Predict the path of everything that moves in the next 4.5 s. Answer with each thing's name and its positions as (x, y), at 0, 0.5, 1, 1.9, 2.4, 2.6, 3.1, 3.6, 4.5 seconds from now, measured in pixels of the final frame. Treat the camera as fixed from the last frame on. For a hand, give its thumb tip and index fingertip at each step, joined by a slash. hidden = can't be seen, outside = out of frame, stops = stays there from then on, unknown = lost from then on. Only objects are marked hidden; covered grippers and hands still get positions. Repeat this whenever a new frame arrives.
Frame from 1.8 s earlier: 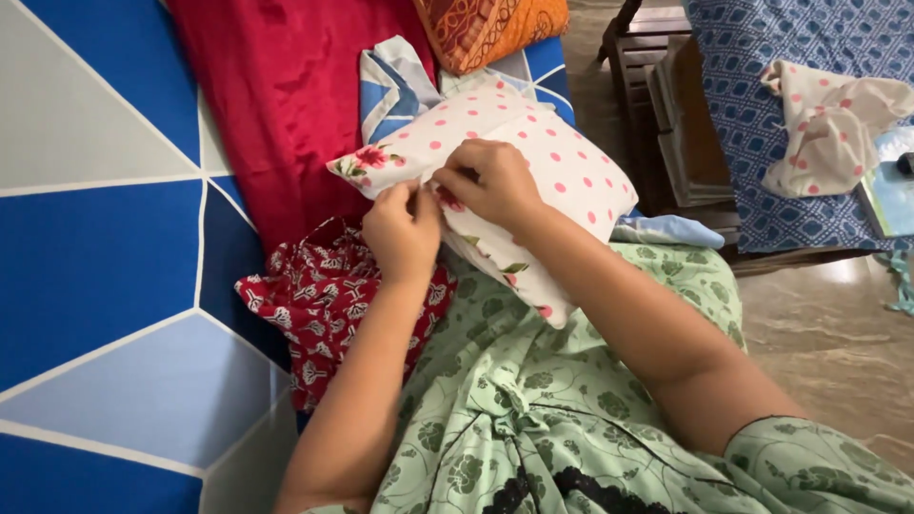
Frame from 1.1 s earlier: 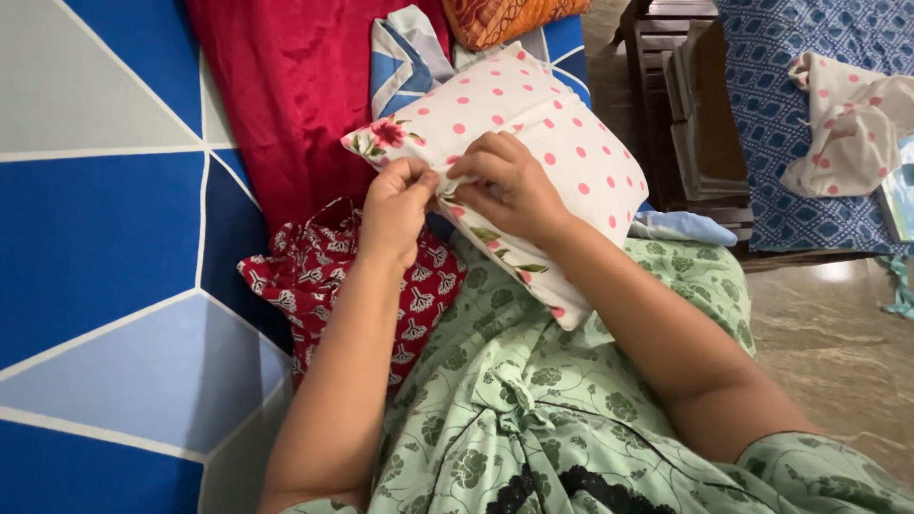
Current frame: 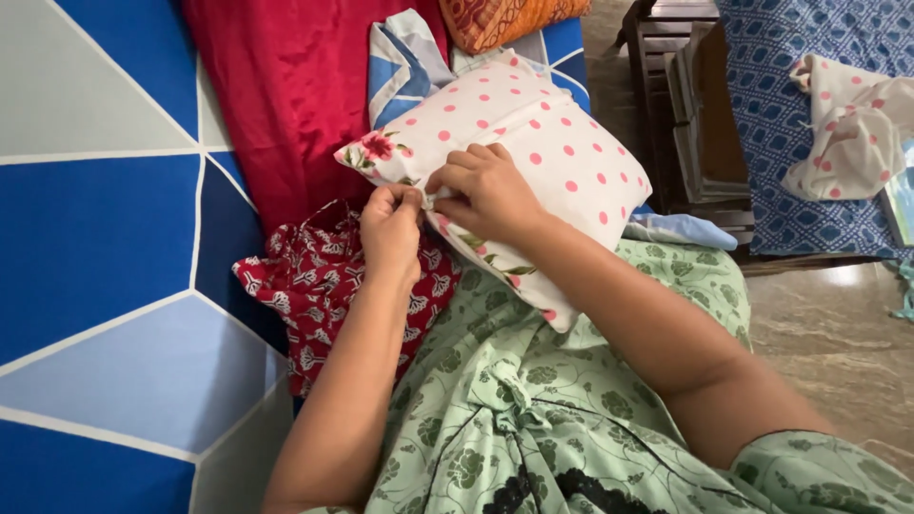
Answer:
white pillowcase with pink polka dots: (523, 160) (522, 162) (529, 162) (531, 168) (501, 179) (500, 190) (519, 202) (514, 210) (517, 223)
left hand: (417, 188)/(419, 192) (422, 183)/(425, 186) (424, 184)/(426, 188) (424, 204)/(425, 195) (417, 213)/(417, 211) (439, 193)/(416, 191) (539, 104)/(522, 90) (516, 108)/(513, 93) (561, 100)/(548, 93)
right hand: (442, 207)/(437, 191) (444, 203)/(446, 187) (448, 203)/(447, 190) (449, 179)/(457, 176) (541, 106)/(547, 105) (551, 103)/(553, 110) (561, 101)/(561, 107) (568, 107)/(569, 112) (566, 106)/(563, 115)

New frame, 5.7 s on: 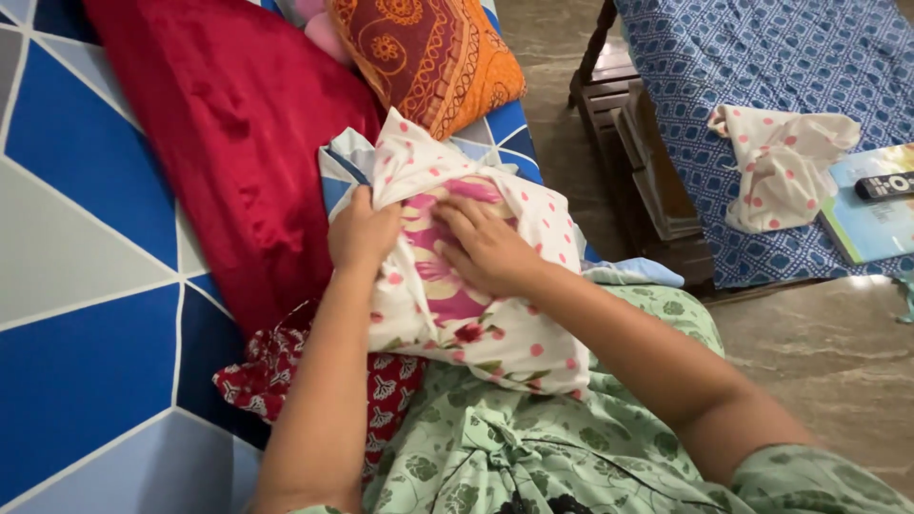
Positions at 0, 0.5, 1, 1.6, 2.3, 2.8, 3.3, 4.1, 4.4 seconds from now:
white pillowcase with pink polka dots: (478, 321) (429, 286) (438, 266) (464, 252) (441, 284) (550, 355) (536, 369) (453, 202) (453, 199)
pink floral cushion: (454, 264) (467, 267) (483, 272) (510, 289) (510, 299) (519, 274) (536, 283) (484, 281) (482, 271)
left hand: (393, 194)/(373, 194) (406, 205)/(391, 214) (412, 161)/(376, 163) (410, 114)/(420, 124) (450, 183)/(443, 175) (458, 274)/(454, 219) (436, 255)/(429, 240) (421, 244)/(435, 224) (420, 233)/(433, 211)
right hand: (447, 250)/(436, 214) (397, 184)/(392, 174) (425, 176)/(424, 170) (478, 200)/(481, 173) (536, 296)/(528, 262) (532, 200)/(537, 182) (617, 236)/(622, 214) (510, 289)/(509, 268) (470, 300)/(470, 250)

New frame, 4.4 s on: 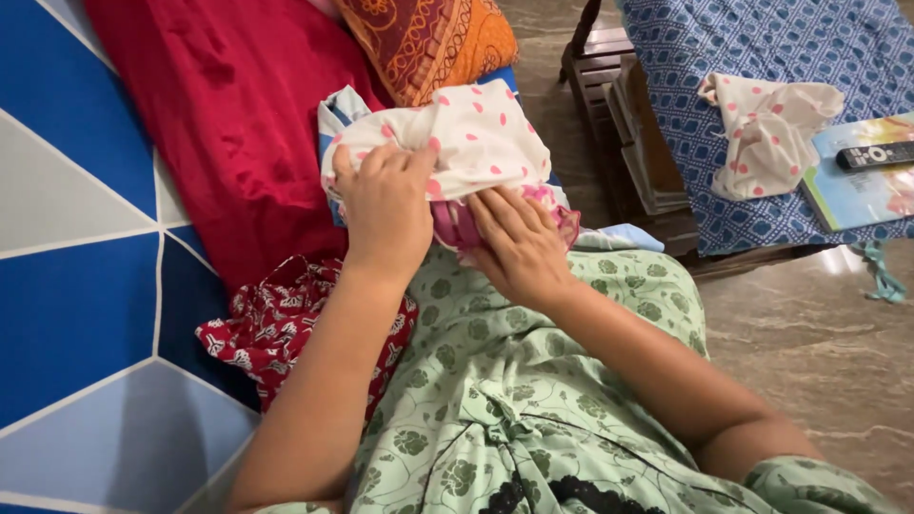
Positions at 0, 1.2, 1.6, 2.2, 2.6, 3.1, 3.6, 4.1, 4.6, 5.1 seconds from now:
white pillowcase with pink polka dots: (457, 143) (445, 123) (462, 124) (442, 158) (493, 152) (491, 139) (444, 126) (349, 24) (374, 130) (358, 133)
pink floral cushion: (486, 221) (500, 196) (462, 204) (428, 247) (463, 239) (479, 239) (467, 256) (453, 133) (437, 179) (461, 191)
left hand: (422, 178)/(435, 156) (395, 156)/(380, 118) (384, 111)/(377, 103) (325, 182)/(323, 187) (474, 176)/(464, 125) (489, 121)/(476, 131) (433, 119)/(415, 134) (307, 18)/(308, 57) (312, 75)/(298, 67) (204, 49)/(204, 50)
right hand: (472, 253)/(474, 199) (415, 207)/(439, 151) (409, 191)/(429, 155) (438, 313)/(420, 295) (390, 284)/(366, 241) (447, 328)/(429, 304) (493, 186)/(525, 165) (456, 87)/(465, 57) (441, 234)/(454, 204) (489, 242)/(514, 225)

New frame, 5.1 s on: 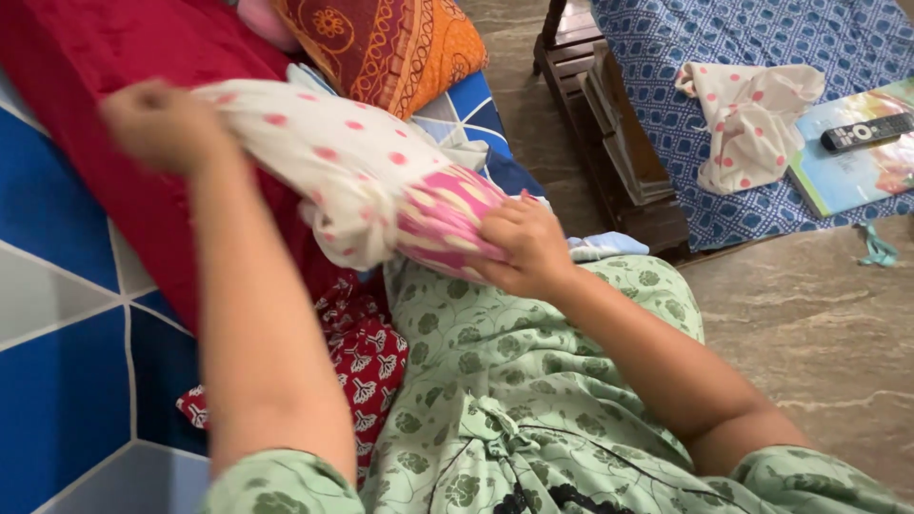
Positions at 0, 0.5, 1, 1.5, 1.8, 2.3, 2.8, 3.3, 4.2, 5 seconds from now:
white pillowcase with pink polka dots: (328, 157) (349, 80) (368, 59) (365, 80) (371, 90) (369, 88) (353, 49) (371, 44) (414, 174) (421, 168)
pink floral cushion: (440, 217) (451, 166) (427, 188) (426, 193) (421, 195) (425, 189) (424, 172) (474, 135) (482, 259) (493, 263)
left hand: (153, 89)/(153, 90) (442, 163)/(384, 128) (351, 47)/(347, 72) (308, 20)/(301, 67) (334, 46)/(312, 37) (325, 26)/(321, 41) (305, 15)/(303, 32) (358, 187)/(345, 170) (383, 211)/(372, 217) (391, 188)/(384, 199)
right hand: (475, 266)/(498, 247) (464, 188)/(497, 179) (438, 227)/(472, 225) (445, 283)/(476, 282) (435, 268)/(465, 262) (453, 274)/(488, 275) (508, 213)/(514, 229) (651, 27)/(583, 17) (419, 360)/(382, 317) (430, 325)/(439, 312)

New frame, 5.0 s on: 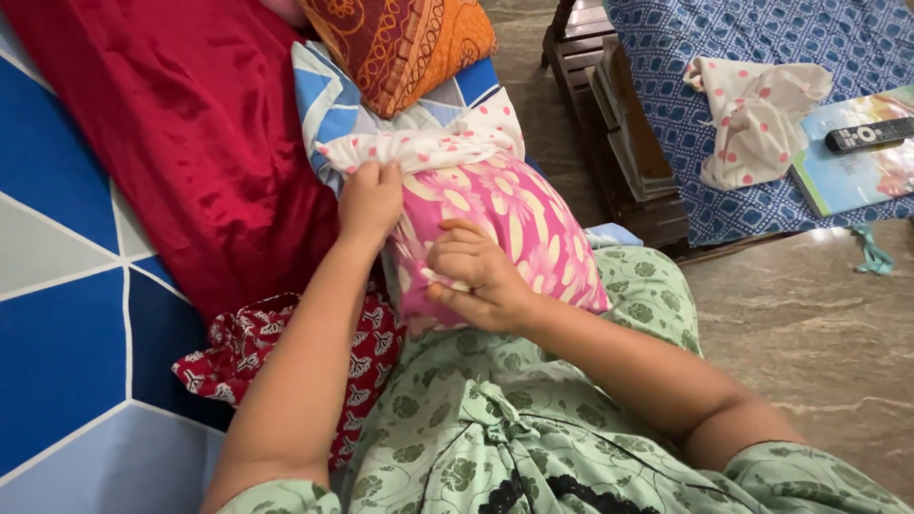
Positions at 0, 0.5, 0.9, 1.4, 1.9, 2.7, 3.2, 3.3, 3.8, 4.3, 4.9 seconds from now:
white pillowcase with pink polka dots: (426, 146) (411, 142) (404, 144) (400, 100) (436, 134) (411, 78) (379, 10) outside (303, 29) outside (419, 121)
pink floral cushion: (493, 236) (478, 252) (481, 246) (465, 247) (474, 241) (458, 217) (465, 224) stops
left hand: (395, 164)/(387, 176) (321, 130)/(330, 156) (332, 171)/(352, 170) (343, 63)/(339, 69) (373, 113)/(361, 126) unknown
right hand: (428, 295)/(438, 283) (503, 363)/(524, 358) (478, 357)/(469, 342) (465, 207)/(485, 156) (417, 222)/(434, 180) (392, 336)/(365, 259) (472, 88)/(482, 65) (437, 129)/(445, 93) (499, 86)/(491, 82) outside (560, 163)/(558, 166)

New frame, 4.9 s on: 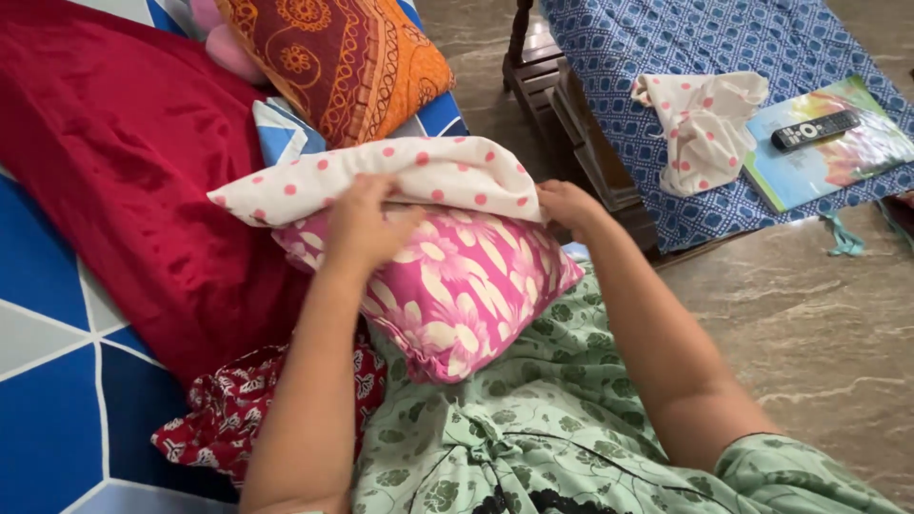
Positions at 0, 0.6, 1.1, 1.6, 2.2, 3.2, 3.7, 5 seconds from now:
white pillowcase with pink polka dots: (386, 168) (424, 99) (455, 69) (480, 140) (514, 169) (529, 203) (522, 89) (455, 176)
white pillowcase with pink polka dots: (700, 126) (700, 126) (700, 126) (700, 126) (700, 126) (700, 126) (700, 126) (624, 96)
left hand: (420, 214)/(396, 185) (417, 180)/(394, 142) (242, 57)/(242, 29) (371, 102)/(354, 100) (498, 200)/(456, 176) (530, 156)/(532, 149) outside (498, 155)/(492, 142)
right hand: (528, 192)/(527, 194) outside outside (626, 100)/(628, 93) (533, 160)/(543, 120) (523, 197)/(517, 167) (560, 240)/(606, 162) (743, 31)/(729, 31)

